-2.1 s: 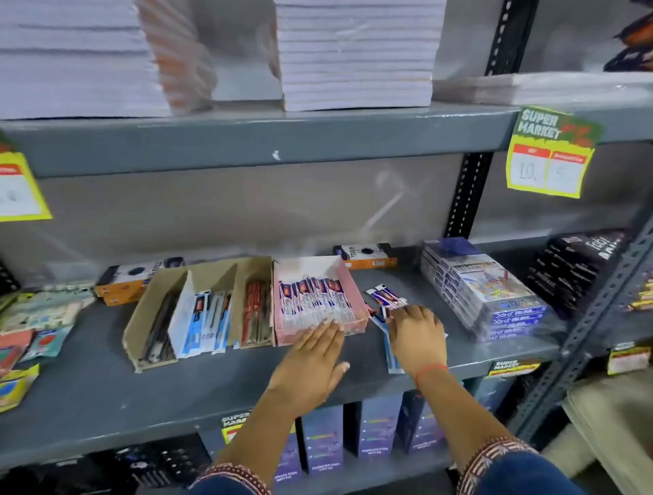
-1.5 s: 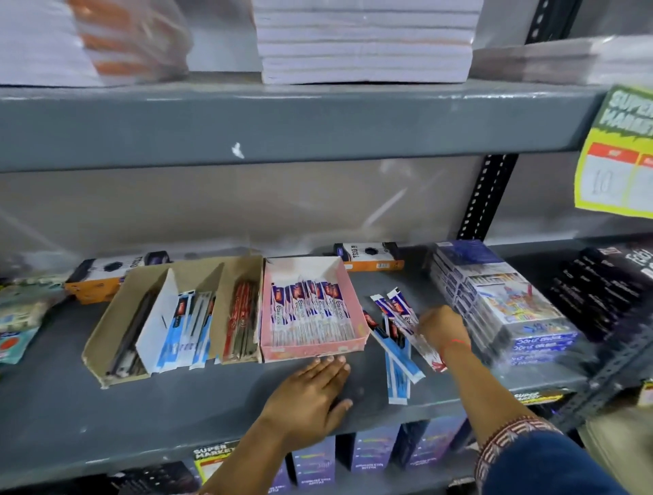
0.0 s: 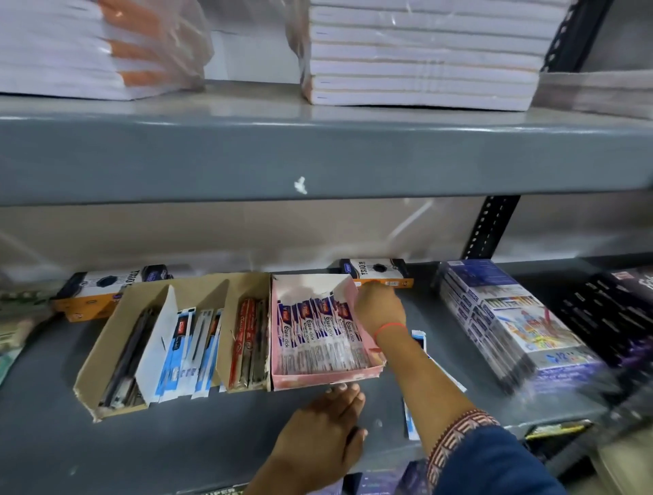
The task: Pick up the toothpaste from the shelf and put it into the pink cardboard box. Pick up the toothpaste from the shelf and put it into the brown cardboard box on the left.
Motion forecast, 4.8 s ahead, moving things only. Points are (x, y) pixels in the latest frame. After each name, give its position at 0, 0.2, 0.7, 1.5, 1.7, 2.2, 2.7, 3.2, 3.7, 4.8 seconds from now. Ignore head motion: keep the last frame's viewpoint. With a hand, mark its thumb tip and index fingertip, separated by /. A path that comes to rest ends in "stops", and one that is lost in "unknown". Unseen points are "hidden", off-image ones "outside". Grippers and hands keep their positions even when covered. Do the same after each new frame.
purple and white toothpaste packet: (419, 357) (419, 357) (433, 356) (354, 325) (319, 323) (332, 332) (347, 331) stops
light blue toothpaste packet: (441, 373) (441, 373) (441, 373) (441, 373) (435, 376) (423, 384) (415, 389) (411, 353) (396, 337) (174, 349)
left hand: (363, 437)/(361, 411) (364, 430)/(361, 414) (364, 416)/(359, 413) (320, 448)/(315, 382) (296, 415)/(294, 429) (301, 439)/(298, 412) (340, 444)/(334, 386) (343, 422)/(331, 407) (334, 425)/(323, 430) (115, 470)/(128, 447)
right hand: (363, 295)/(363, 305) (425, 331)/(424, 324) (421, 355)/(427, 358) (354, 326)/(364, 314) (325, 325)/(325, 311) (327, 321)/(326, 319) (411, 379)/(417, 376) (404, 359)/(418, 363) (389, 355)/(400, 350) (187, 347)/(179, 352)

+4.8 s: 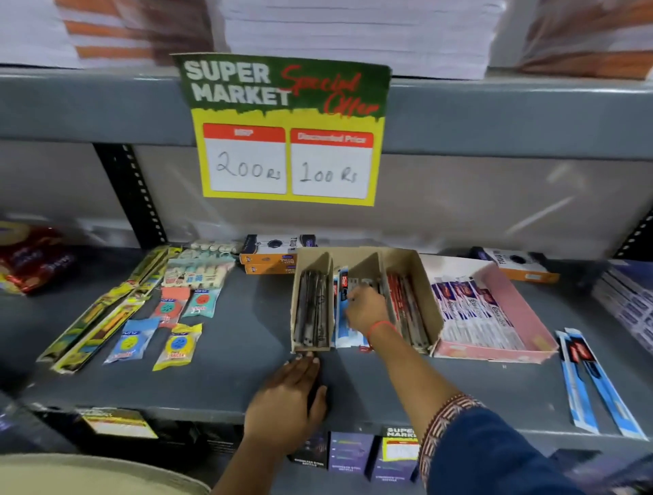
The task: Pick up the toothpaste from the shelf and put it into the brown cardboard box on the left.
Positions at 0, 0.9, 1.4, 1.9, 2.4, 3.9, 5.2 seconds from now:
light blue toothpaste packet: (604, 382) (604, 382) (604, 383) (626, 346) (579, 341) (349, 311) (349, 311)
light blue toothpaste packet: (575, 382) (575, 382) (575, 382) (575, 382) (575, 382) (575, 382) (585, 350)
left hand: (321, 393)/(316, 379) (399, 409)/(384, 399) (499, 392)/(478, 356) (503, 403)/(471, 389) (488, 398)/(472, 364) (349, 385)/(335, 392) (475, 393)/(438, 378)
right hand: (359, 306)/(349, 310) (525, 313)/(510, 309) (604, 385)/(605, 381) (610, 356)/(629, 350) (574, 353)/(592, 343) (458, 289)/(442, 284) (569, 358)/(604, 360)

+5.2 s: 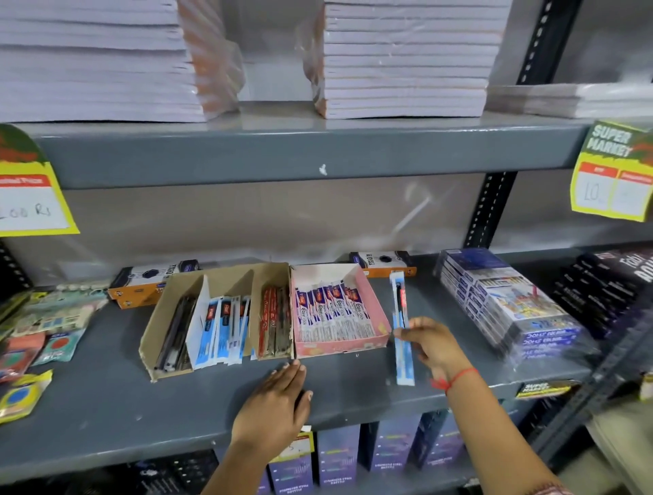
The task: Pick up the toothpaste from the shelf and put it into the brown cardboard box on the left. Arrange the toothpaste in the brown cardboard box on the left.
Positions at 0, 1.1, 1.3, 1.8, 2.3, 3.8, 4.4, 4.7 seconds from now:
light blue toothpaste packet: (402, 329) (211, 333) (205, 331) (210, 330) (218, 328) (223, 325) (218, 328) (228, 324)
left hand: (313, 384)/(301, 377) (182, 405)/(188, 396) (178, 401)/(185, 403) (182, 411)/(187, 397) stops
right hand: (393, 337)/(409, 334) (227, 329)/(210, 319) (221, 319)/(213, 316) (219, 318)/(219, 315) (233, 358)/(235, 344) (233, 355)/(235, 346) (231, 353)/(221, 349) (238, 344)/(233, 329)

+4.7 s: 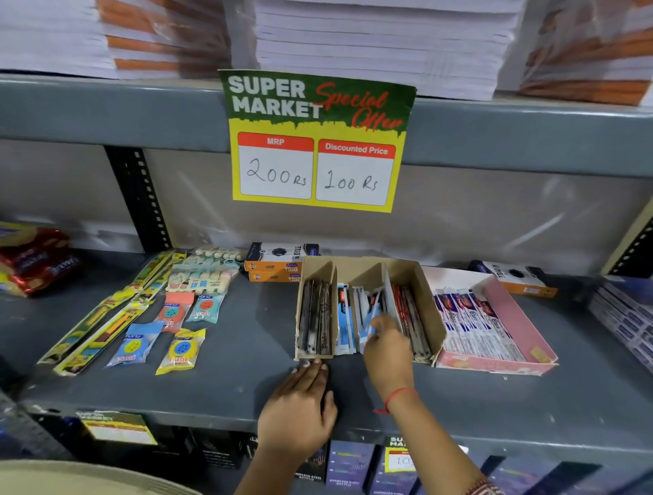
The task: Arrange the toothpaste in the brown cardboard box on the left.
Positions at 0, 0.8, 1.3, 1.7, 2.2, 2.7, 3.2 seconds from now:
right hand: (384, 340)/(374, 323) (382, 343)/(375, 325) (376, 353)/(368, 349) (375, 353)/(368, 361) (343, 340)/(359, 319) (349, 336)/(345, 311) (342, 335)/(352, 310)

